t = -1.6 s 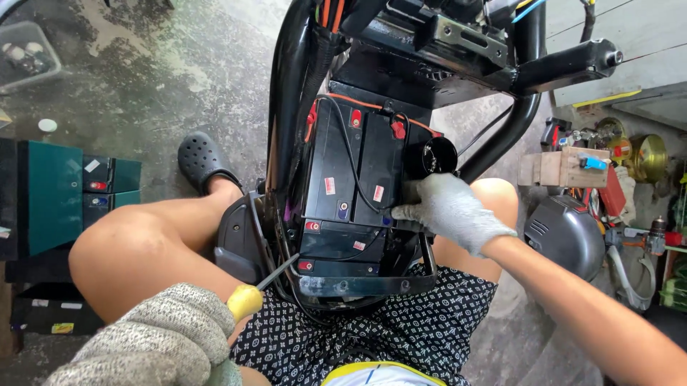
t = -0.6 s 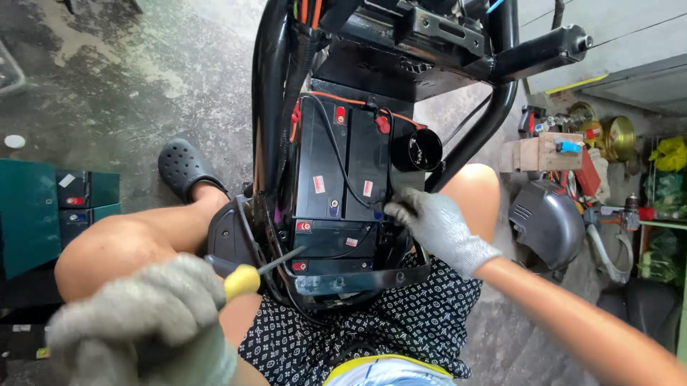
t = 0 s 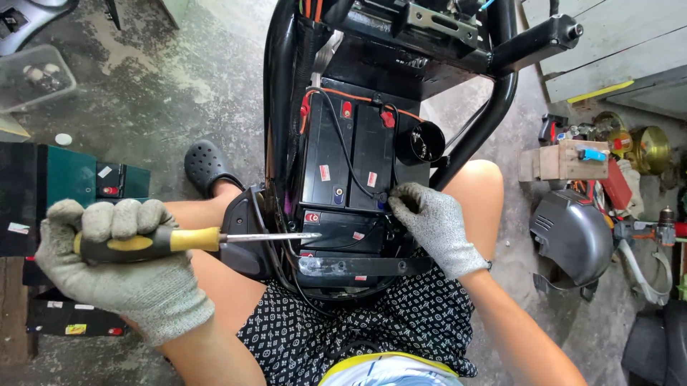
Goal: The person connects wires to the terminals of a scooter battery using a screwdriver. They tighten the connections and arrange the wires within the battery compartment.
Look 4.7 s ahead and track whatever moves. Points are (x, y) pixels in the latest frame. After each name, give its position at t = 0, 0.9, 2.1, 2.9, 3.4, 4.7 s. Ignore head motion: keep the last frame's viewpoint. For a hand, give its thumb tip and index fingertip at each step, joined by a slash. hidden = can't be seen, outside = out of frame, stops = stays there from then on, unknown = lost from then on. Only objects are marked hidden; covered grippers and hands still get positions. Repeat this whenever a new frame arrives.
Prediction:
yellow and black screwdriver: (193, 239) (388, 208) (476, 250) (476, 238) (478, 239) hidden
left hand: (12, 309)/(56, 309) (341, 235)/(361, 228) (496, 238)/(503, 231) (494, 197)/(491, 198) (506, 214)/(511, 213) (479, 213)/(489, 216)
right hand: (392, 198)/(396, 192) (390, 208)/(393, 202) (393, 229)/(394, 211) (392, 225)/(398, 211) (389, 225)/(396, 208) (388, 224)/(393, 203)

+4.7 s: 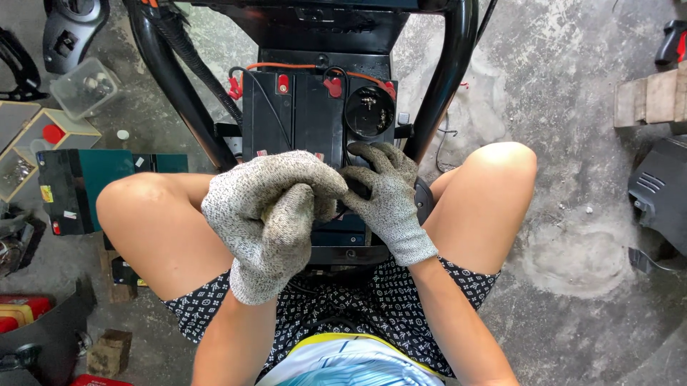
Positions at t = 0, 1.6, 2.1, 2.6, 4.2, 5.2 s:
yellow and black screwdriver: hidden hidden hidden hidden (275, 201) (266, 215)
left hand: (311, 181)/(331, 184) (300, 149)/(324, 153) (341, 161)/(366, 152) (335, 114)/(362, 112) (232, 201)/(229, 199) (205, 243)/(227, 200)
right hand: (339, 194)/(343, 171) (339, 191)/(342, 171) (349, 151)/(357, 119) (353, 207)/(368, 174) (361, 219)/(379, 191) (357, 222)/(373, 188)

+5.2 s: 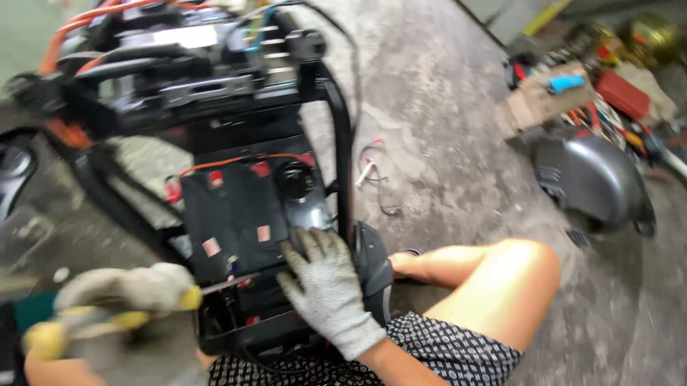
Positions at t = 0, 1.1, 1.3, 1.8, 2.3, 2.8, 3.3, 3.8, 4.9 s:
yellow and black screwdriver: (172, 301) (25, 352) (28, 353) (31, 349) (58, 328) (79, 307) (58, 322) (17, 368) (83, 385)
black wire with red terminal cap: (215, 220) (211, 236) (212, 230) (216, 230) (201, 234) stops
small silver terminal screw: hidden hidden hidden hidden hidden hidden hidden (221, 255) (126, 343)
left hand: (105, 352)/(127, 301) outside outside outside outside/(9, 307) outside/(30, 282) outside/(7, 297) outside (113, 362)/(85, 338)
right hand: (281, 278)/(285, 242) (168, 183)/(163, 172) (181, 177)/(179, 165) (189, 175)/(189, 176) (252, 169)/(249, 150) (273, 190)/(270, 186) (259, 197)/(259, 188) (217, 260)/(226, 256) (143, 336)/(137, 320)

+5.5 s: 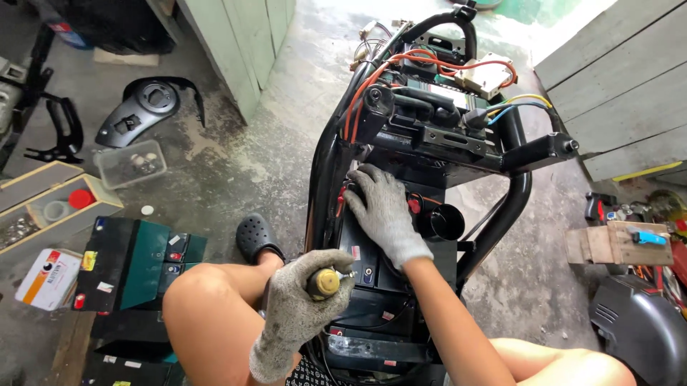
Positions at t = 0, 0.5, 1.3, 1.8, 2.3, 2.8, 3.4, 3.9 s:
yellow and black screwdriver: (324, 283) (293, 269) (354, 252) (415, 276) (426, 276) (438, 281) (390, 250) (367, 208)
black wire with red terminal cap: (359, 193) (374, 184) (414, 231) (436, 245) (436, 245) (438, 247) (421, 247) (397, 254)
small silver terminal screw: (351, 274) (325, 262) (389, 248) (440, 266) hidden hidden hidden hidden
left hand: (350, 282)/(345, 256) (325, 268)/(319, 247) (386, 255)/(380, 229) (440, 276)/(436, 250) (440, 272)/(436, 248) (452, 275)/(448, 253) (423, 267)/(418, 236) (393, 220)/(381, 205)
right hand: (346, 194)/(354, 173) (375, 190)/(379, 180) (411, 238)/(425, 229) (438, 257)/(436, 234) (440, 258)/(437, 242) (439, 256)/(433, 244) (426, 260)/(419, 248) (408, 210)/(410, 193)

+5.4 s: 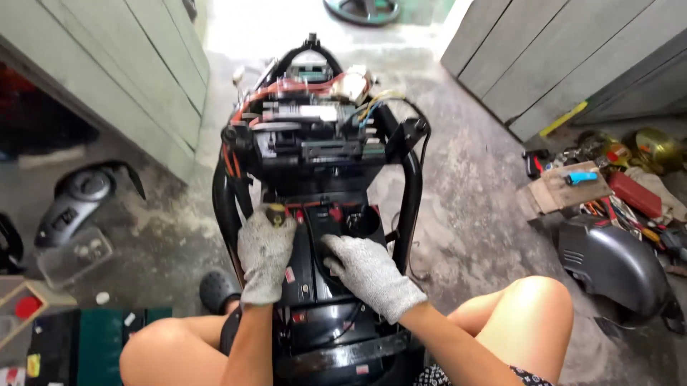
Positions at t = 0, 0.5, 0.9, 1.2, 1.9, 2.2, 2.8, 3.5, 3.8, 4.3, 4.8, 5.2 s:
yellow and black screwdriver: (276, 216) (281, 213) (283, 214) (284, 214) (279, 213) (279, 211) (279, 211) (214, 214) (241, 203) (255, 197) (260, 193) (264, 192)
black wire with red terminal cap: (316, 257) (310, 254) (307, 243) (305, 240) (305, 260) (302, 247) (303, 228) stops
left hand: (289, 219)/(276, 211) (296, 219)/(279, 211) (297, 219)/(280, 214) (295, 219)/(278, 211) (293, 219)/(278, 207) (293, 218)/(279, 207) (295, 217)/(279, 208) (228, 189)/(210, 179) (258, 183)/(238, 175) (288, 183)/(268, 174) (293, 180)/(275, 171) (297, 179)/(278, 170)
right hand: (326, 262)/(324, 241) (324, 282)/(317, 267) (310, 273)/(309, 249) (306, 255)/(307, 227) (304, 210)/(299, 201) (301, 239)/(303, 216) (297, 230)/(302, 218) (297, 228)/(306, 223) stops

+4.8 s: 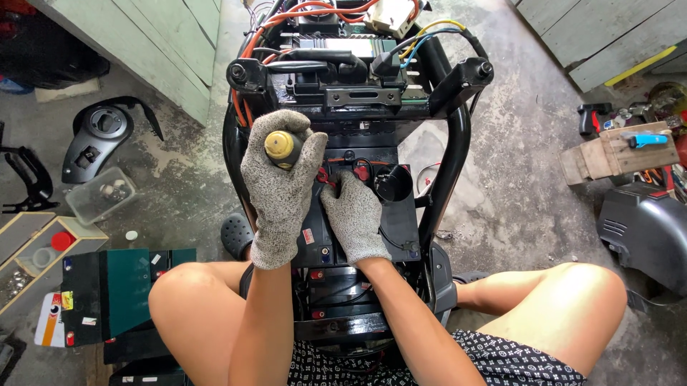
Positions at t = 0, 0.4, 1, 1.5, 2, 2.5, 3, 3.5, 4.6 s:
yellow and black screwdriver: (283, 150) (289, 149) (305, 121) (363, 146) (345, 153) (328, 160) (313, 167) hidden hidden
left hand: (323, 136)/(302, 124) (327, 135)/(306, 123) (329, 140)/(299, 97) (375, 173)/(359, 159) (322, 167)/(331, 153) (322, 156)/(324, 140) (320, 137)/(326, 130) (328, 157)/(333, 148) (340, 146)/(322, 131)
right hand: (324, 187)/(336, 185) (325, 186)/(336, 182) (325, 186)/(332, 168) (314, 190)/(327, 179) (313, 190)/(325, 162) (320, 186)/(327, 161) stops

